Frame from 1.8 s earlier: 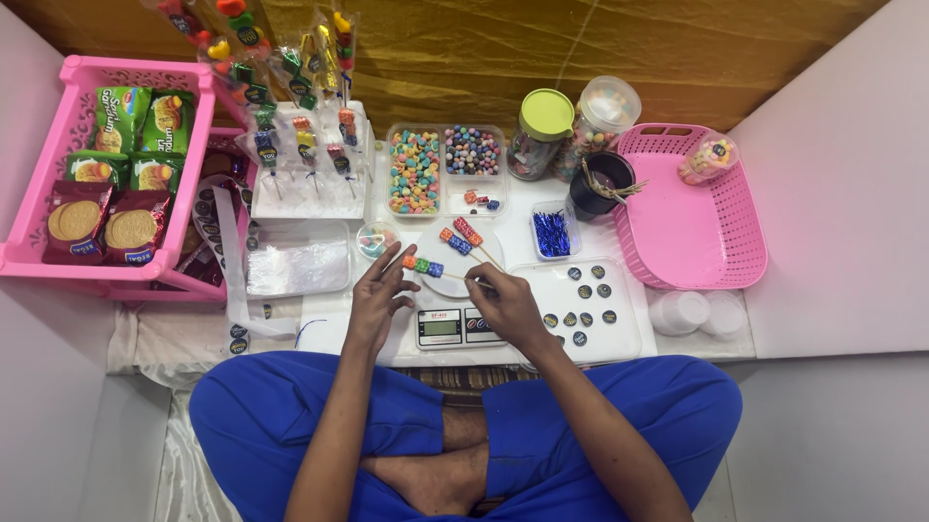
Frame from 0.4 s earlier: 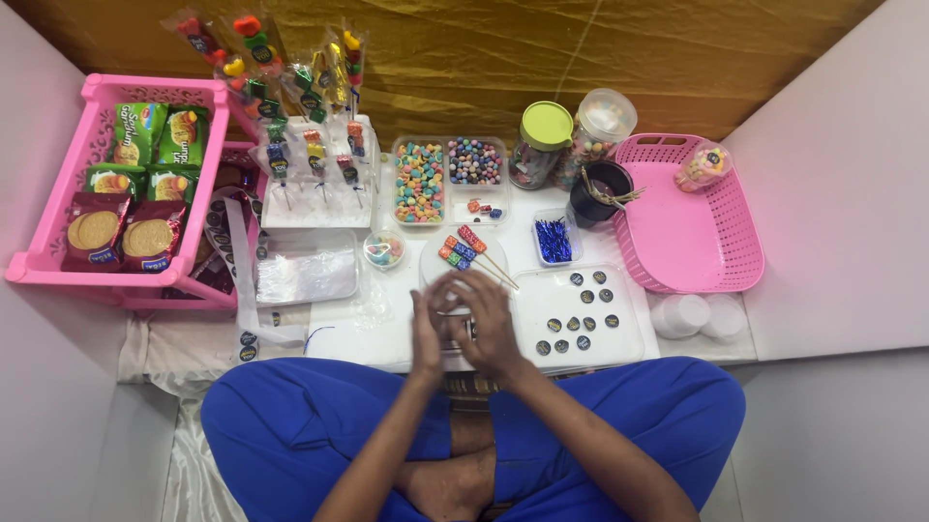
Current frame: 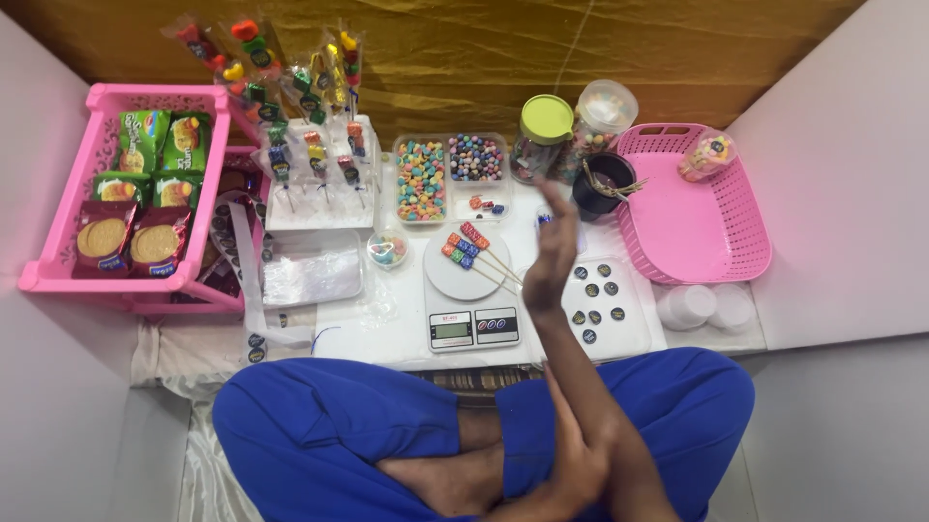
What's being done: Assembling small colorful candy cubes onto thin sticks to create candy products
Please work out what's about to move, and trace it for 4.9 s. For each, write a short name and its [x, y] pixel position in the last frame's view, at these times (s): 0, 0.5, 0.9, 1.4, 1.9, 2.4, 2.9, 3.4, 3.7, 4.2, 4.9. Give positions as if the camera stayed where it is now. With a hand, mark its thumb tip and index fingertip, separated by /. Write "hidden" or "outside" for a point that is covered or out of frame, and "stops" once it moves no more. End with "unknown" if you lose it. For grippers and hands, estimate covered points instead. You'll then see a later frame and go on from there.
thin wooden skewer: hidden hidden hidden hidden hidden [628, 186] [631, 186] [711, 172] [714, 171] [709, 117] [685, 123]
left hand: [610, 419]/[548, 372] [543, 242]/[496, 213] [486, 233]/[482, 202] [566, 379]/[561, 336] [392, 301]/[355, 265] [403, 299]/[388, 272] [404, 301]/[397, 282] [405, 301]/[399, 285] [404, 303]/[398, 287] [452, 239]/[450, 232] [484, 206]/[487, 206]
right hand: [548, 228]/[547, 185] [531, 227]/[522, 211] [504, 231]/[488, 208] [528, 219]/[505, 209] [664, 188]/[661, 173] [660, 179]/[661, 158] [667, 168]/[664, 166] [788, 175]/[776, 178] [777, 183]/[764, 186] [697, 186]/[708, 173] [686, 183]/[694, 173]

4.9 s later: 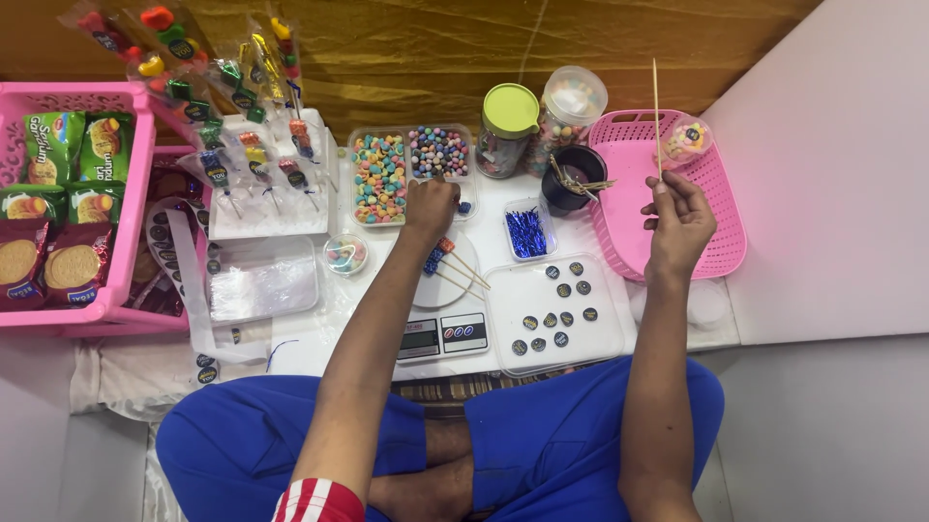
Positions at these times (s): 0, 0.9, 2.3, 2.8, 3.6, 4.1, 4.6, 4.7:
thin wooden skewer: [658, 119] [496, 244] [434, 295] [432, 292] [431, 299] [436, 291] [499, 239] [514, 231]
pink-red candy cube: hidden [379, 232] [390, 293] [395, 290] [415, 299] [431, 291] [490, 237] [506, 227]
left hand: [452, 203]/[455, 203] [390, 239]/[380, 219] [408, 301]/[393, 281] [407, 299]/[397, 279] [421, 307]/[414, 290] [434, 307]/[426, 272] [424, 226]/[421, 214] [436, 212]/[439, 203]
right hand: [659, 184]/[667, 173] [515, 249]/[507, 242] [440, 296]/[434, 293] [443, 293]/[435, 290] [436, 305]/[430, 284] [443, 299]/[432, 282] [493, 247]/[492, 230] [508, 239]/[509, 222]

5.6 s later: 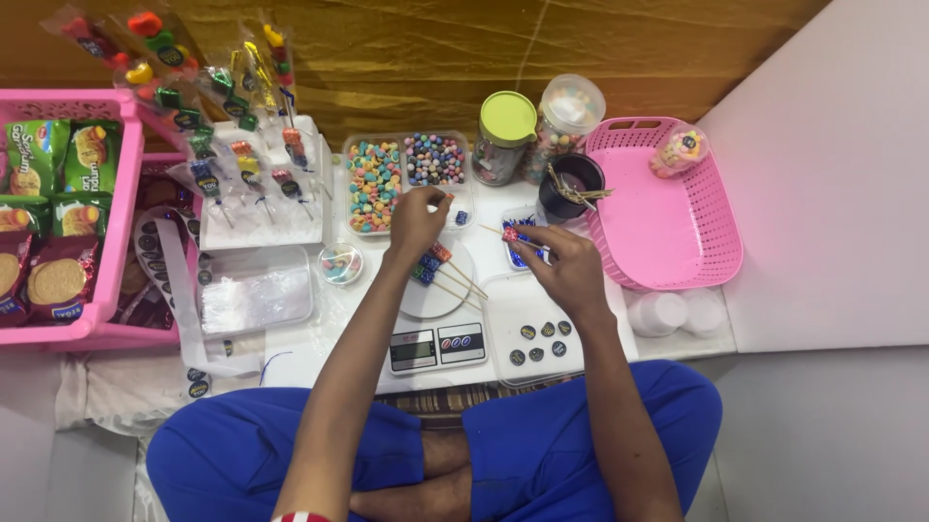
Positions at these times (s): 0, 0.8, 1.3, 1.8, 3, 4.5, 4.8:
thin wooden skewer: [518, 239] [441, 292] [439, 293] [440, 294] [434, 301] [528, 233] [511, 245]
pink-red candy cube: [509, 235] [432, 288] [428, 291] [430, 292] [421, 300] [520, 227] [501, 241]
orange candy cube: hidden [387, 281] [392, 286] [392, 288] [408, 299] [507, 222] [489, 234]
blue candy cube: [462, 218] [462, 218] [462, 218] [462, 218] [462, 218] [466, 201] [448, 198]
left hand: [449, 202]/[446, 200] [382, 292]/[390, 274] [390, 296]/[395, 276] [393, 298]/[395, 276] [412, 309]/[411, 284] [465, 206]/[465, 196] [441, 197]/[443, 192]
right hand: [513, 244]/[512, 228] [439, 298]/[430, 279] [437, 300]/[427, 282] [440, 300]/[430, 283] [430, 308]/[423, 290] [522, 238]/[524, 223] [507, 249]/[505, 233]

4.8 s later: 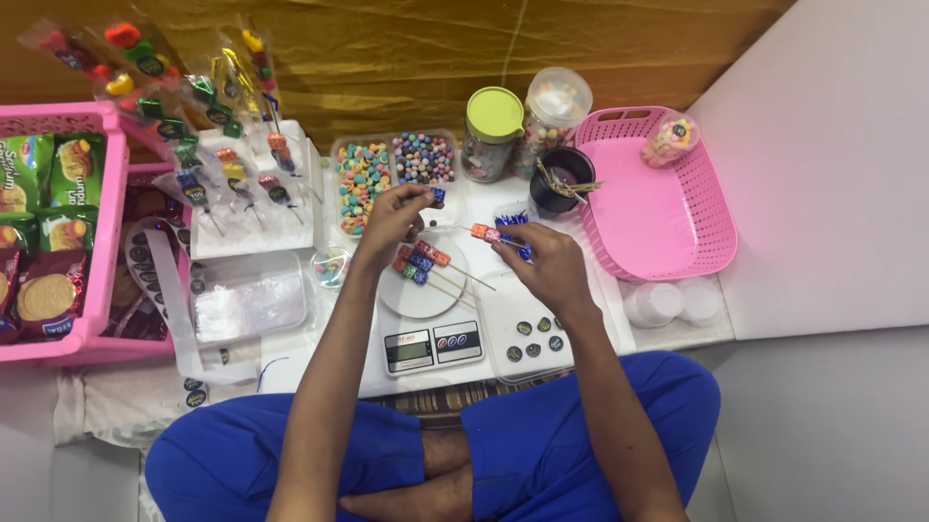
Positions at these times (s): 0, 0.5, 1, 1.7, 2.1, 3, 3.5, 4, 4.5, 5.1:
thin wooden skewer: [502, 241] [484, 249] [466, 263] [465, 263] [463, 265] [452, 268] [444, 273] [437, 278] [427, 295] [425, 297]
pink-red candy cube: [492, 236] [474, 244] [456, 260] [456, 259] [454, 262] [441, 266] [435, 267] [426, 273] [417, 289] [415, 289]
orange candy cube: [479, 231] [460, 240] [442, 257] [442, 257] [439, 259] [427, 260] [421, 265] [414, 268] [406, 284] [403, 284]
blue candy cube: [438, 196] [426, 229] [411, 247] [408, 249] [415, 253] [413, 257] [406, 263] [399, 264] [393, 278] [392, 278]
left hand: [430, 195]/[433, 189] [420, 233]/[432, 212] [404, 253]/[410, 237] [404, 258]/[408, 239] [412, 261]/[412, 242] [415, 268]/[407, 244] [394, 262]/[389, 241] [367, 271]/[364, 255] [354, 309]/[355, 296] [356, 308]/[357, 297]
right hand: [498, 244]/[495, 228] [482, 254]/[479, 237] [465, 270]/[459, 254] [465, 269]/[459, 254] [463, 271]/[458, 256] [450, 275]/[445, 258] [445, 276]/[438, 258] [438, 283]/[432, 268] [433, 298]/[429, 292] [428, 301]/[427, 298]

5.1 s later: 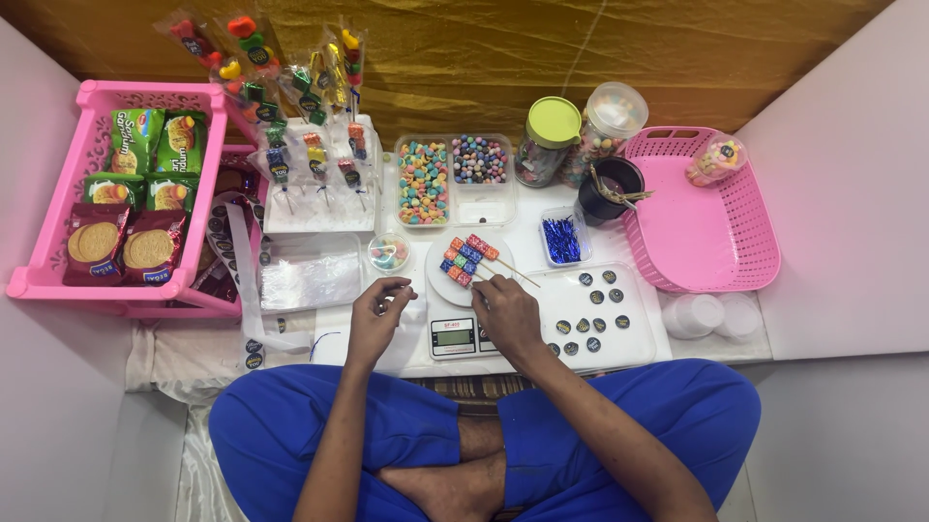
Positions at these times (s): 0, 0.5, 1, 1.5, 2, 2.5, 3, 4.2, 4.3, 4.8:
small clear plastic bag: hidden hidden hidden hidden hidden hidden hidden [307, 284] [308, 284] [321, 302]
left hand: [409, 290]/[410, 281] [435, 295]/[440, 250] [432, 290]/[418, 253] [460, 330]/[488, 304] [421, 320]/[442, 288] [456, 352]/[462, 314] [455, 373]/[461, 353] [321, 282]/[309, 274] [321, 281]/[310, 273] [315, 278]/[319, 282]
right hand: [477, 290]/[475, 287] [474, 291]/[473, 288] [474, 288]/[476, 283] [478, 290]/[472, 244] [590, 261]/[552, 206] [454, 327]/[443, 267] [564, 266]/[526, 221] [551, 264]/[500, 254] [545, 266]/[496, 256] [468, 298]/[459, 287]

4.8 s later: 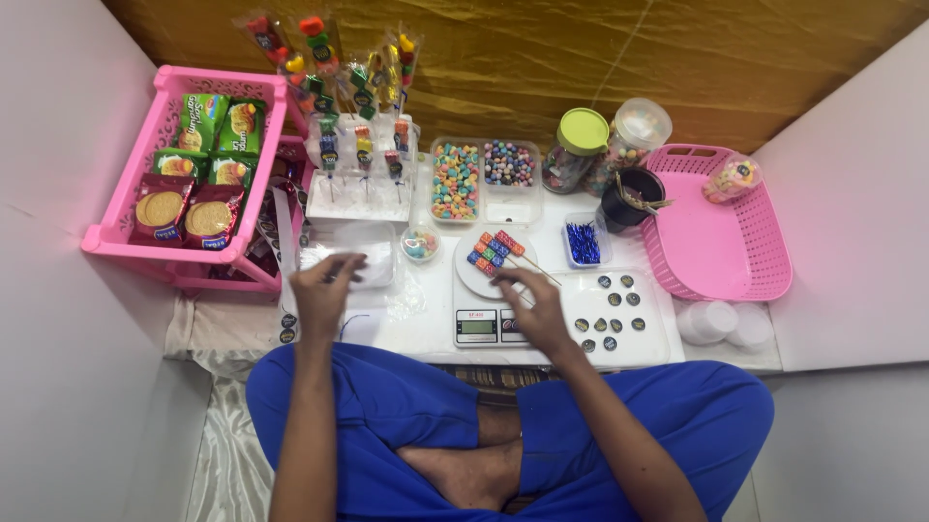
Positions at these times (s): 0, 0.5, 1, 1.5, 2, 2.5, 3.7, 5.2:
small clear plastic bag: [363, 278] [448, 309] [451, 310] [450, 308] [457, 313] [456, 309] [458, 274] [453, 311]
left hand: [359, 255]/[362, 259] [442, 291]/[455, 278] [452, 298]/[455, 281] [446, 295]/[446, 278] [447, 296]/[448, 276] [426, 297]/[448, 282] [403, 279]/[395, 266] [423, 284]/[429, 273]
right hand: [500, 283]/[492, 272] [462, 313]/[456, 305] [460, 308]/[464, 305] [460, 315]/[462, 304] [461, 308]/[468, 323] [463, 305]/[468, 317] [494, 279]/[493, 268] [469, 322]/[450, 317]

